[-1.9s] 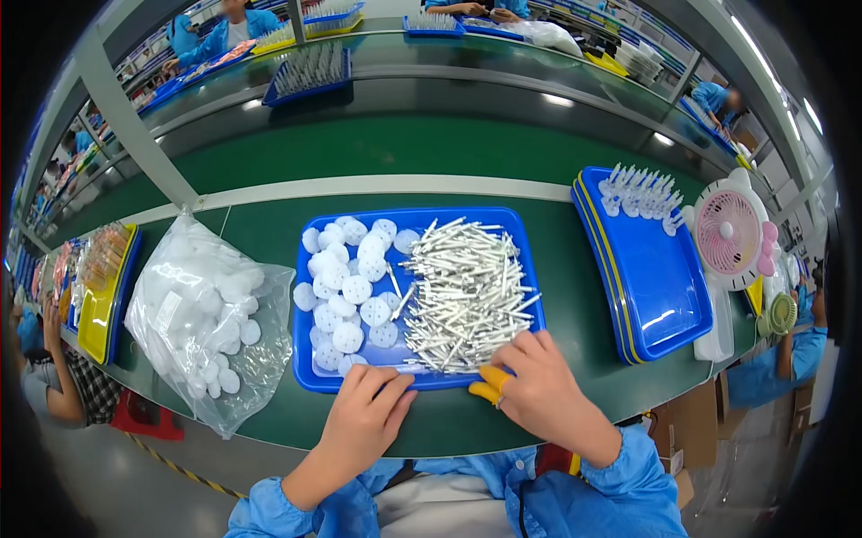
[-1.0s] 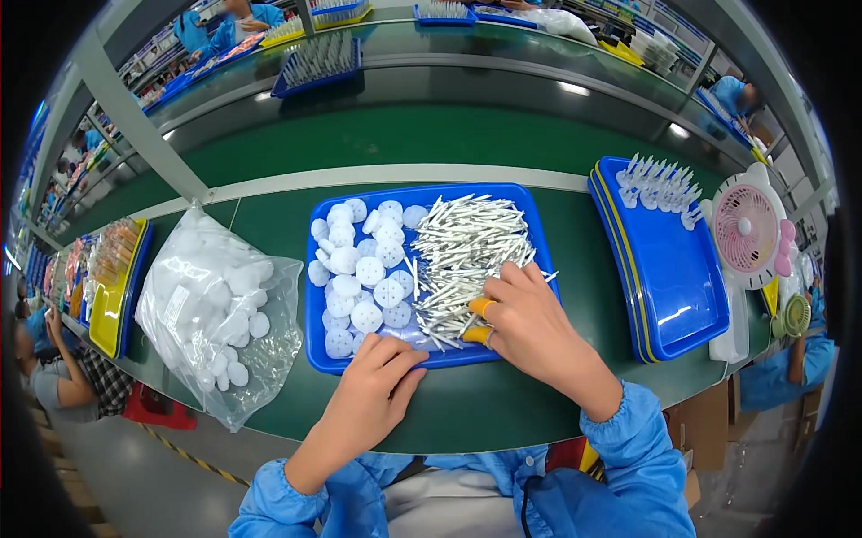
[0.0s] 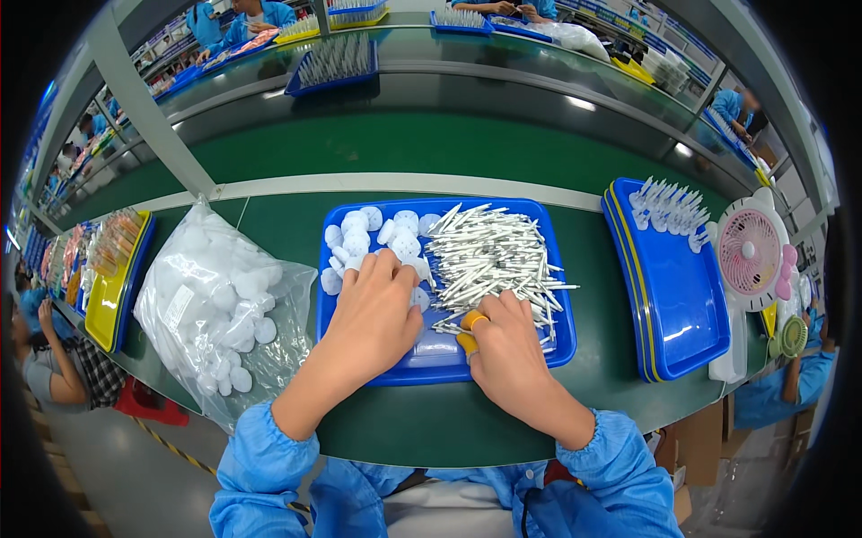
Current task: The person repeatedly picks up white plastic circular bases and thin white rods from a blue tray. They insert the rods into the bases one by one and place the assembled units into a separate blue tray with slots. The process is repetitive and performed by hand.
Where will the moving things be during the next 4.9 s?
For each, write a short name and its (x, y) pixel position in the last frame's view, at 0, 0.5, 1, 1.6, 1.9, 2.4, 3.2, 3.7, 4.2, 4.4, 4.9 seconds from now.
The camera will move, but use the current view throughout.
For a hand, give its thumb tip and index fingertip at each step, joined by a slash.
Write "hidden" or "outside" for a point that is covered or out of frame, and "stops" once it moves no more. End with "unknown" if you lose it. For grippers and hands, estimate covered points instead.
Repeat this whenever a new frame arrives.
white round plastic base: hidden (369, 285) (451, 321) (444, 321) (444, 325) (450, 332) (433, 320) (389, 283) (444, 332) (438, 321) (447, 331)
thin white rod: hidden hidden (464, 338) (470, 330) (462, 339) (459, 341) (451, 335) (418, 304) (466, 367) (458, 352) (456, 350)
left hand: (414, 308)/(415, 282) (367, 288)/(363, 277) (446, 330)/(450, 313) (442, 333)/(436, 321) (440, 333)/(435, 318) (449, 345)/(446, 329) (432, 332)/(429, 315) (392, 292)/(388, 280) (443, 336)/(442, 328) (437, 329)/(436, 316) (446, 344)/(442, 330)
right hand: (475, 347)/(472, 334) (482, 357)/(466, 330) (494, 378)/(486, 348) (495, 374)/(488, 340) (490, 381)/(483, 349) (482, 381)/(471, 344) (482, 359)/(468, 337) (490, 361)/(479, 346) (499, 367)/(470, 334) (501, 377)/(478, 338) (483, 377)/(471, 347)

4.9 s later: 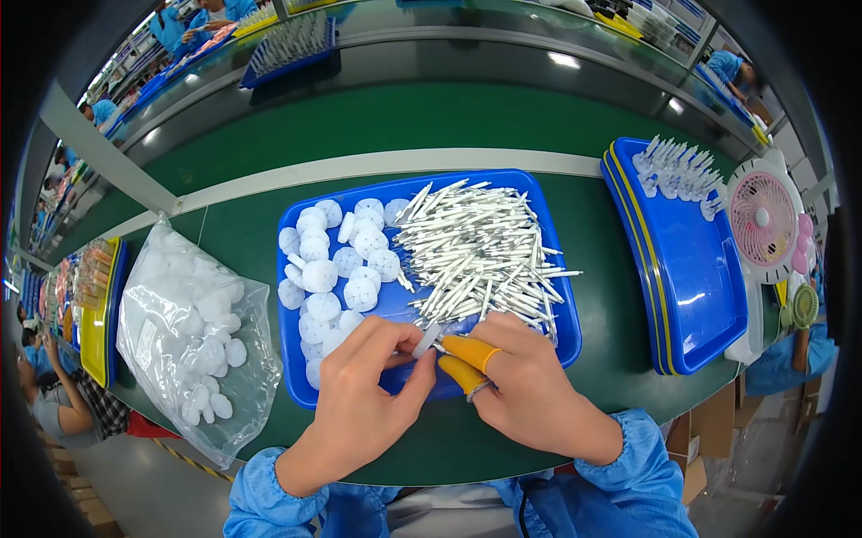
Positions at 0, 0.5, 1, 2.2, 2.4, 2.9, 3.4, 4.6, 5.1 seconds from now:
white round plastic base: (427, 340) (428, 340) (406, 325) (432, 351) (436, 349) (382, 306) (429, 339) (424, 337) (430, 346)
thin white rod: (439, 362) (436, 360) (434, 358) hidden hidden (399, 352) (438, 387) (449, 376) hidden
thin white rod: (440, 348) (440, 346) (441, 353) hidden hidden (410, 345) (448, 380) (453, 368) hidden
thin white rod: hidden hidden (482, 335) (445, 357) (446, 353) (415, 339) (457, 376) hidden hidden
left hand: (427, 355)/(420, 340) (423, 359)/(420, 339) (404, 336)/(401, 323) (432, 365)/(425, 347) (434, 365)/(429, 348) (379, 322)/(375, 308) (425, 354)/(424, 334) (424, 351)/(419, 333) (430, 362)/(422, 345)
right hand: (474, 387)/(457, 356) (472, 377)/(455, 351) (511, 359)/(511, 343) (479, 399)/(464, 370) (476, 389)/(463, 364) (501, 357)/(478, 339) (494, 378)/(462, 349) (491, 385)/(477, 358) (477, 395)/(464, 369)

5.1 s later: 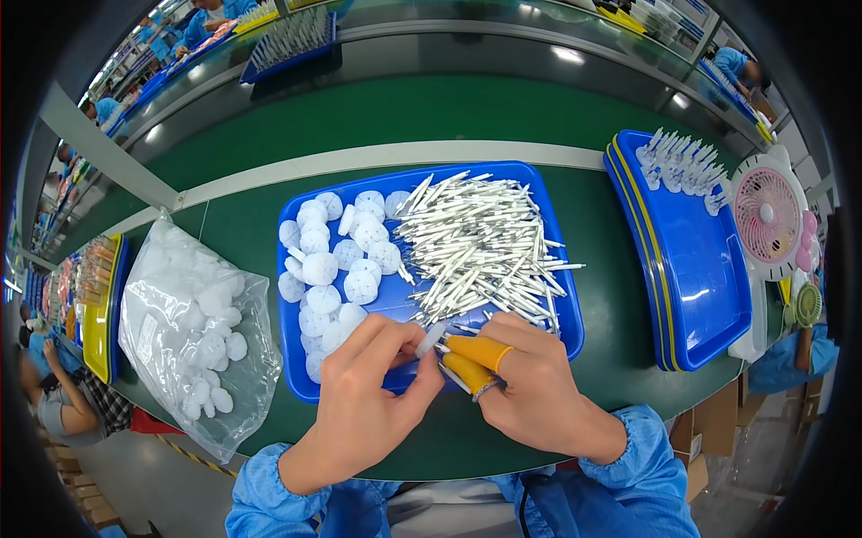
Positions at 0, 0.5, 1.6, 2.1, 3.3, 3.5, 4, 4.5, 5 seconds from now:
white round plastic base: (431, 339) (436, 325) (436, 332) (448, 343) (453, 346) (450, 342) (449, 338) (454, 339) (442, 353)
left hand: (431, 356)/(422, 338) (435, 353)/(424, 315) (440, 366)/(423, 300) (449, 373)/(438, 307) (455, 376)/(447, 306) (454, 374)/(444, 303) (450, 372)/(439, 299) (452, 372)/(444, 300) (442, 394)/(426, 307)
right hand: (478, 389)/(465, 362) (485, 372)/(460, 333) (508, 388)/(479, 350) (504, 379)/(477, 345) (503, 378)/(466, 351) (509, 378)/(471, 347) (504, 398)/(471, 369) (503, 391)/(467, 365) (465, 379)/(453, 342)

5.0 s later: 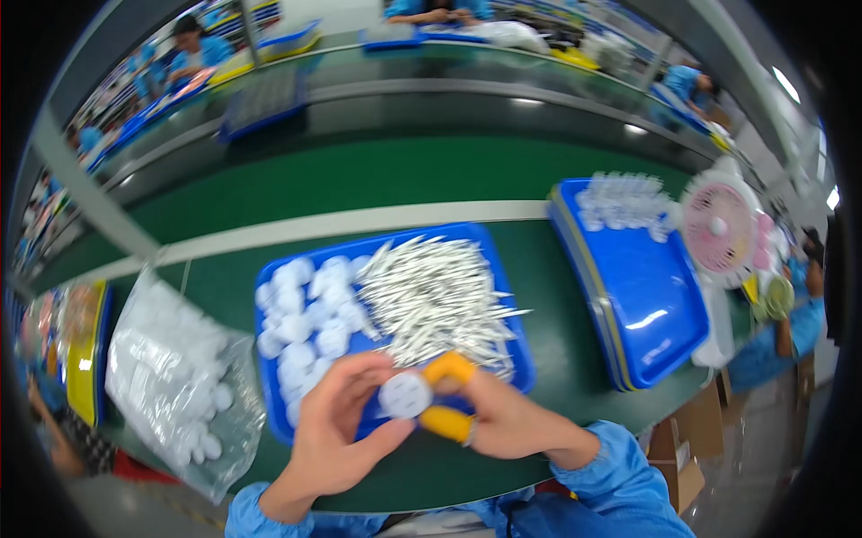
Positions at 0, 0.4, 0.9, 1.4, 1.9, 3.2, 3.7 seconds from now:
white round plastic base: (405, 395) (606, 290) (640, 232) (651, 233) hidden hidden hidden
white round plastic base: hidden hidden hidden hidden (353, 388) hidden (407, 370)
left hand: (408, 430)/(388, 357) (409, 414)/(395, 362) (415, 418)/(410, 381) (419, 428)/(421, 395) (428, 426)/(426, 399) (373, 404)/(364, 392) (405, 375)/(406, 358)
right hand: (429, 417)/(415, 386) (621, 276)/(619, 263) (659, 229)/(655, 219) (601, 249)/(583, 222) (613, 245)/(600, 220) (457, 397)/(448, 371) (445, 401)/(431, 373)

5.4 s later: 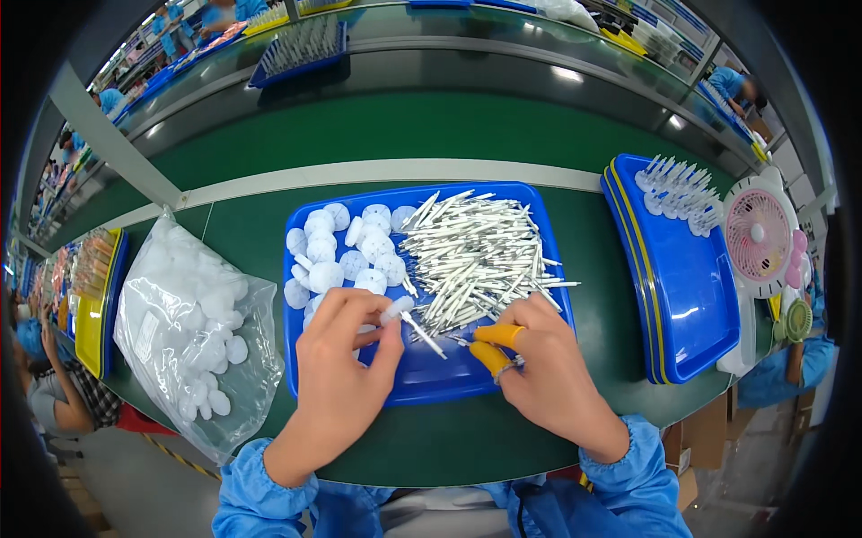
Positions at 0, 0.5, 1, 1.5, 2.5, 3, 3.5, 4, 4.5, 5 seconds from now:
white round plastic base: (396, 309) (400, 317) (427, 337) (423, 338) (434, 351) (409, 324) (429, 340) (422, 332) (430, 342) (436, 352)
thin white rod: (426, 338) (432, 346) (447, 355) (453, 371) (438, 363) (431, 358) (446, 380) (440, 374) (451, 359) (440, 365)
thin white rod: (461, 342) (467, 356) (453, 359) (458, 351) (445, 356) (435, 356) (454, 376) (449, 370) (453, 349) (446, 355)
thin white rod: hidden hidden hidden hidden hidden (488, 336) (464, 353) (456, 351) (448, 344) (446, 359)
left hand: (393, 321)/(391, 306) (399, 329)/(398, 310) (425, 352)/(425, 331) (427, 348)/(423, 333) (435, 367)/(429, 347) (404, 334)/(405, 324) (425, 352)/(422, 340) (420, 342)/(420, 330) (428, 359)/(424, 341) (434, 370)/(428, 351)
right hand: (493, 366)/(475, 343) (490, 385)/(473, 359) (492, 392)/(472, 361) (493, 397)/(478, 364) (477, 398)/(466, 370) (514, 351)/(514, 340) (493, 398)/(477, 361) (496, 400)/(486, 374) (490, 393)/(476, 363) (474, 400)/(467, 374)

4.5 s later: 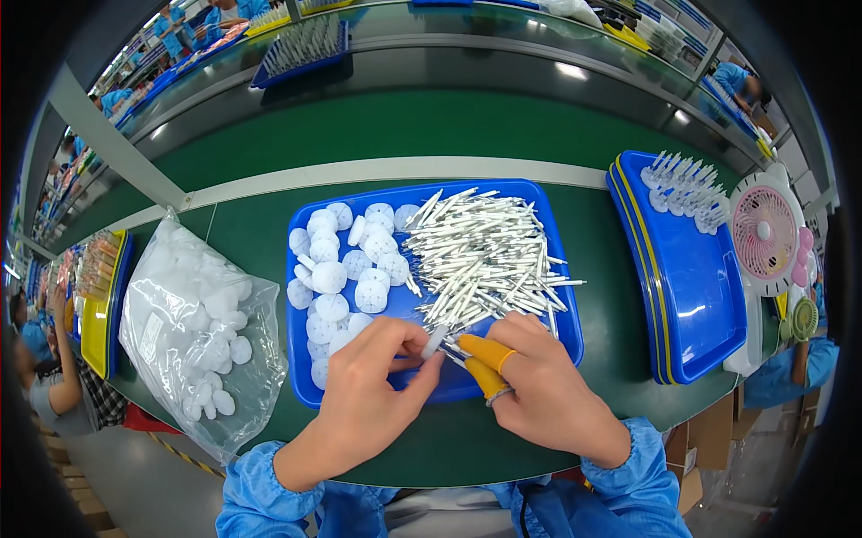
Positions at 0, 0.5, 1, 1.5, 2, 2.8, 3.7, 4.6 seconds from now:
white round plastic base: (434, 342) (439, 351) (416, 327) (392, 310) (427, 338) (435, 343) stops
thin white rod: (454, 358) (443, 364) (432, 370) (404, 355) (434, 387) hidden hidden hidden
thin white rod: (457, 348) (449, 354) (442, 359) (415, 350) (446, 377) hidden hidden hidden
thin white rod: (451, 343) (449, 358) (449, 356) (422, 343) (457, 373) hidden hidden hidden
left hand: (431, 358)/(427, 340) (437, 369)/(431, 350) (414, 337)/(415, 324) (392, 322)/(380, 314) (421, 349)/(422, 334) (435, 356)/(425, 343) (439, 362)/(432, 336) (436, 370)/(430, 312)
right hand: (494, 393)/(480, 363) (478, 399)/(471, 374) (548, 355)/(534, 336) (487, 350)/(476, 336) (501, 395)/(475, 363) (488, 393)/(475, 364) (476, 380)/(462, 355) (503, 397)/(464, 359)

